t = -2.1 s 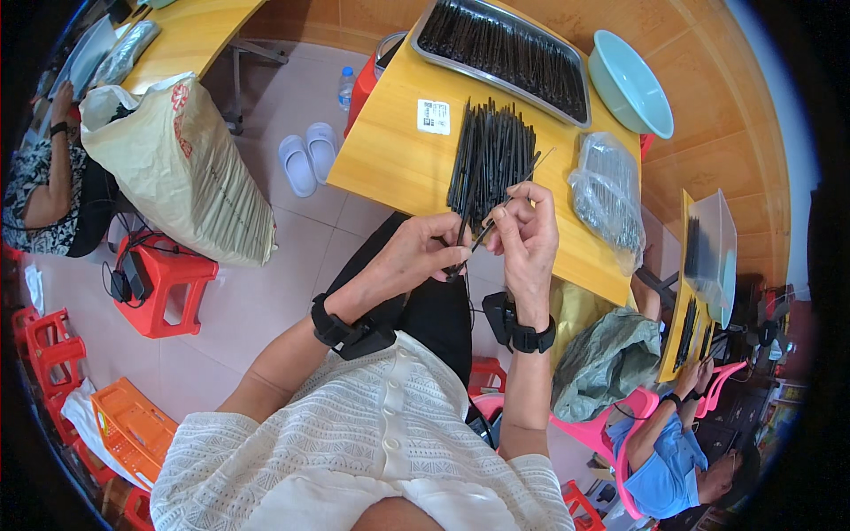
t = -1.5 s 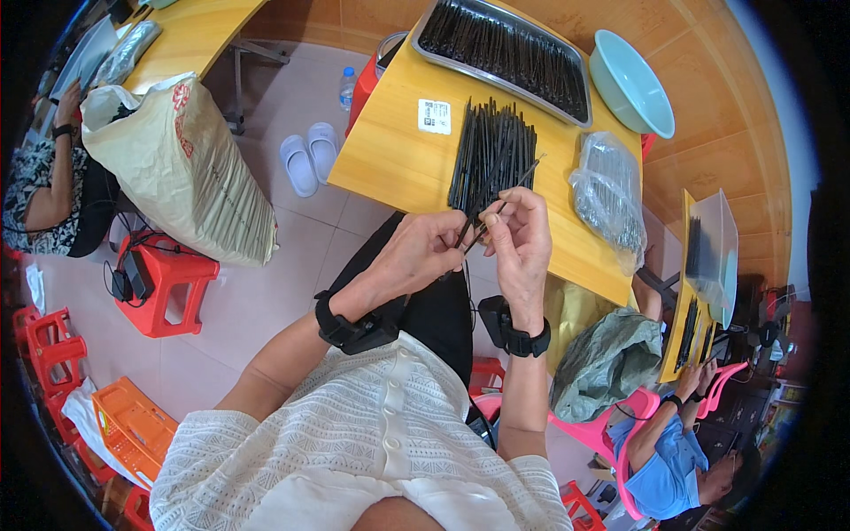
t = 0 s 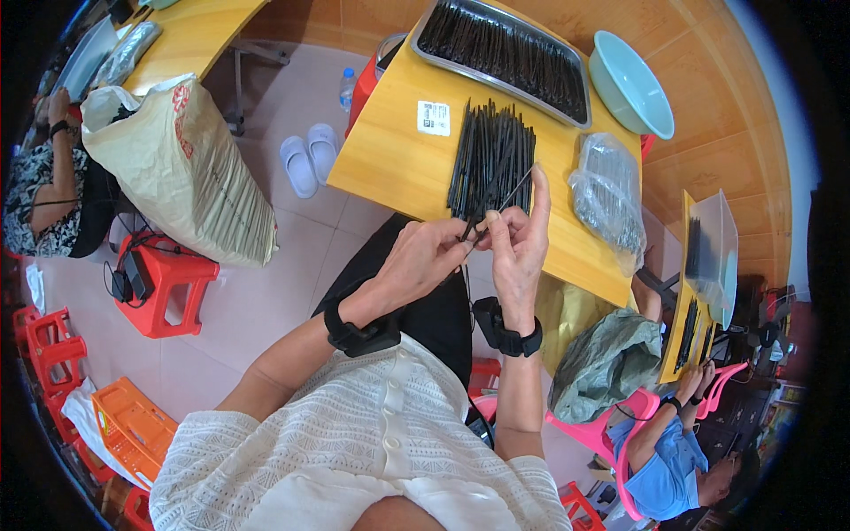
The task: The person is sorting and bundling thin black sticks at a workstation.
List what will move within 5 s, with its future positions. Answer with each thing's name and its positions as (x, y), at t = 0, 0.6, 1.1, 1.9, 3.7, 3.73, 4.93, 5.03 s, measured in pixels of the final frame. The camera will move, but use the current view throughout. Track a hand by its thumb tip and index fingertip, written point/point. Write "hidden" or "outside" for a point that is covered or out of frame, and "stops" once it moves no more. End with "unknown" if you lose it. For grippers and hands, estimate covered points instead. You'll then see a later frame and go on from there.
black hinged stick: (475, 219) (422, 92) (442, 39) hidden hidden hidden hidden hidden
black hinged stick: hidden hidden hidden hidden (450, 167) (448, 166) (475, 233) (474, 229)
left hand: (463, 249)/(458, 250) (438, 88)/(426, 88) (447, 44)/(432, 39) (438, 40)/(428, 33) (440, 210)/(436, 209) (437, 210)/(435, 210) (467, 271)/(468, 264) (469, 269)/(470, 262)
right hand: (490, 216)/(524, 172) (566, 229)/(570, 216) (558, 230)/(560, 223) (555, 230)/(556, 225) (554, 228)/(556, 223) (554, 228)/(556, 223) (506, 243)/(506, 236) (511, 244)/(511, 236)

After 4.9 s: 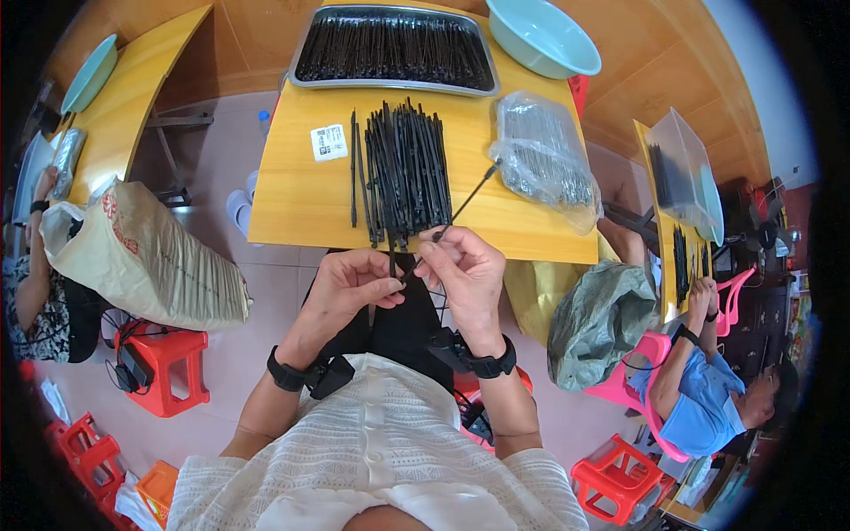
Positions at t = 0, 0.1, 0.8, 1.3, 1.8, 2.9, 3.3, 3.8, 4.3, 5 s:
black hinged stick: (390, 246) (387, 243) (353, 223) (357, 224) (357, 230) (361, 229) (384, 235) stops
thin metal wire: hidden hidden hidden hidden hidden (589, 192) (456, 232) (422, 217) stops
left hand: (395, 285)/(396, 277) (396, 283)/(396, 275) (366, 276)/(368, 274) (369, 284)/(371, 280) (367, 285)/(367, 286) (375, 285)/(377, 279) (390, 290)/(396, 247) (391, 294)/(394, 239) (390, 295)/(393, 238) (390, 295)/(392, 250)
right hand: (422, 247)/(422, 239) (427, 247)/(426, 237) (580, 189)/(577, 189) (535, 164)/(543, 164) (553, 158)/(551, 160) (580, 257)/(578, 254) (450, 246)/(448, 239) (411, 254)/(409, 251) stops

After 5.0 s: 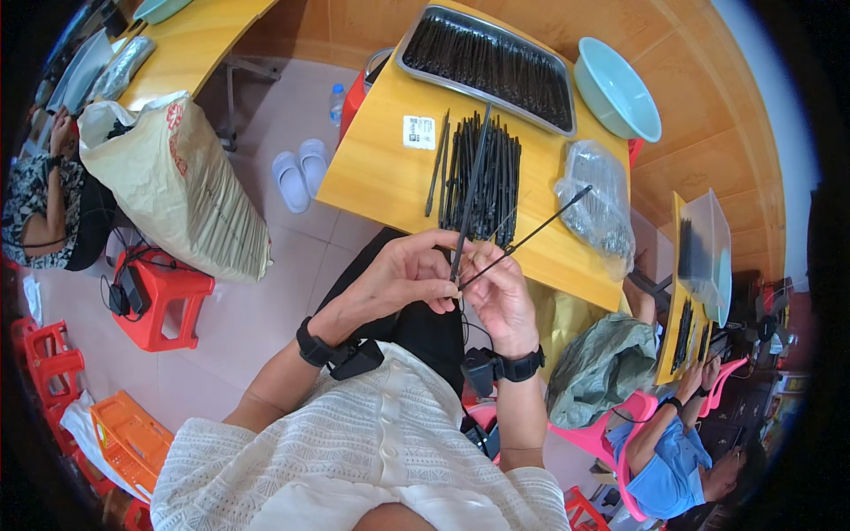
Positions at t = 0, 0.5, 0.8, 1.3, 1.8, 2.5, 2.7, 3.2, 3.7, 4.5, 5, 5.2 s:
black hinged stick: (464, 231) (450, 236) (455, 233) (460, 229) (460, 232) (452, 235) (452, 236) (447, 235) (448, 233) (458, 234) (454, 236) (453, 238)
thin metal wire: (497, 231) (493, 230) (497, 200) (493, 205) (496, 210) (491, 226) (491, 227) (497, 218) (495, 218) (483, 228) stops
left hand: (454, 288)/(464, 248) (452, 276)/(443, 275) (449, 273)/(444, 275) (449, 279)/(440, 280) (447, 280)/(440, 280) (445, 274)/(441, 275) (444, 272)/(442, 272) (442, 272)/(439, 272) (440, 275)/(432, 273) (437, 276)/(429, 275) (437, 276)/(431, 276) (435, 276)/(423, 281)
right hand: (479, 257)/(475, 251) (471, 255)/(469, 250) (484, 239)/(471, 232) (489, 230)/(497, 216) (490, 229)/(489, 224) (487, 233)/(489, 227) (487, 234)/(488, 228) (484, 232)/(484, 227) (477, 232)/(480, 219) (472, 240)/(489, 200) (464, 242)/(477, 204) (463, 243)/(476, 203)

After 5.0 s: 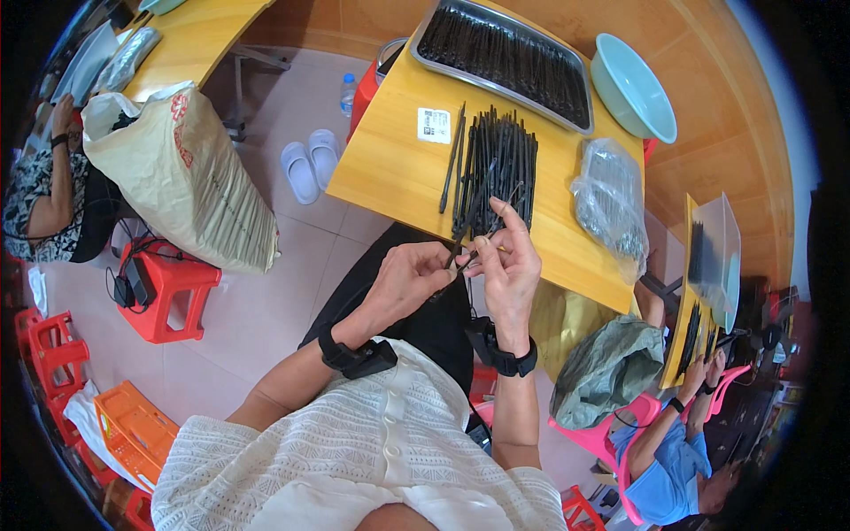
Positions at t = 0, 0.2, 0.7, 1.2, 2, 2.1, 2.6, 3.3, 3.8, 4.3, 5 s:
black hinged stick: (469, 234) (468, 236) (483, 239) (433, 61) (436, 42) (437, 43) hidden hidden hidden hidden hidden
left hand: (450, 274)/(443, 274) (447, 274)/(436, 279) (460, 284)/(469, 268) (436, 76)/(420, 71) (438, 50)/(426, 44) (438, 50)/(426, 43) (441, 29)/(432, 29) outside unknown
right hand: (479, 240)/(493, 202) (478, 241)/(493, 200) (498, 227)/(538, 185) (566, 240)/(566, 229) (557, 240)/(558, 232) (557, 240)/(557, 232) (556, 236)/(557, 229) (770, 306)/(793, 205) unknown

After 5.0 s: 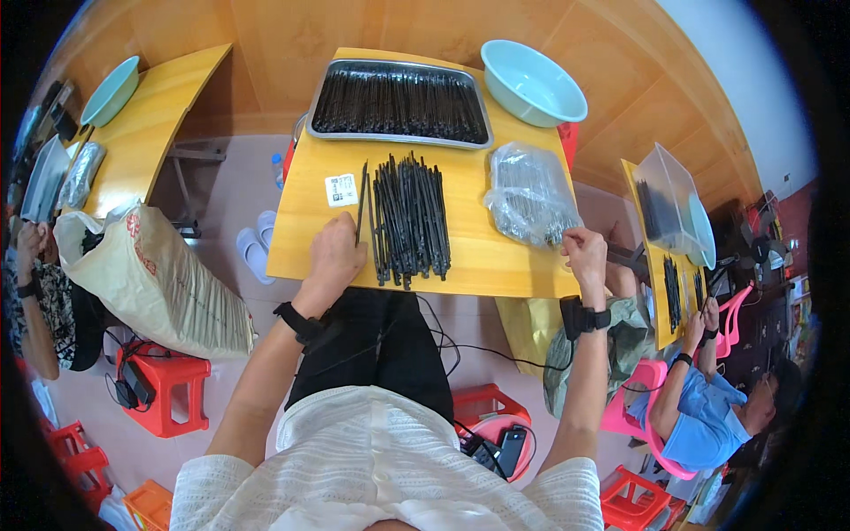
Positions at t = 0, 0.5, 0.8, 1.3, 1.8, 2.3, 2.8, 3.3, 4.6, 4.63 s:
black hinged stick: (361, 206) (357, 222) (356, 221) (356, 213) (360, 218) (420, 252) (408, 245) (405, 235) (389, 243) (388, 243)
thin metal wire: hidden hidden hidden hidden (600, 239) (471, 241) (466, 241) (462, 242) (506, 228) (486, 243)
left hand: (363, 242)/(350, 235) (345, 239)/(339, 236) (344, 239)/(338, 235) (343, 245)/(337, 235) (340, 254)/(338, 243) (416, 296)/(421, 268) (410, 291)/(413, 268) (410, 288)/(414, 272) (394, 287)/(396, 267) (394, 287)/(396, 267)
right hand: (566, 238)/(564, 235) (550, 216)/(553, 218) (559, 228)/(558, 229) (593, 294)/(592, 294) (582, 264)/(579, 262) (466, 249)/(464, 241) (462, 244)/(461, 238) (449, 260)/(449, 254) (470, 256)/(472, 248) (477, 253)/(478, 245)

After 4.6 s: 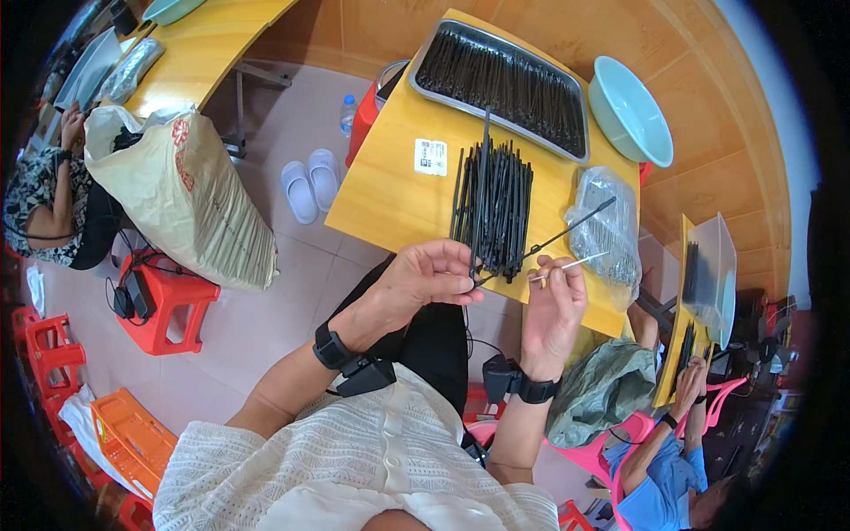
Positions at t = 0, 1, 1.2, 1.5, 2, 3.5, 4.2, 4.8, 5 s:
black hinged stick: (478, 235) (488, 243) (489, 245) (488, 245) (485, 241) (477, 251) stops
thin metal wire: (568, 265) (499, 267) (499, 269) (499, 270) (497, 274) (522, 241) (512, 253) stops
left hand: (467, 280)/(472, 259) (471, 295)/(479, 261) (472, 296)/(481, 262) (474, 299)/(482, 265) (471, 285)/(468, 276) (467, 294)/(461, 294) stops
right hand: (557, 272)/(560, 264) (503, 269)/(501, 260) (503, 271)/(501, 262) (504, 268)/(498, 259) (493, 272)/(499, 262) (517, 249)/(503, 245) (504, 253)/(525, 222) (497, 253)/(514, 228) (492, 258)/(510, 230)

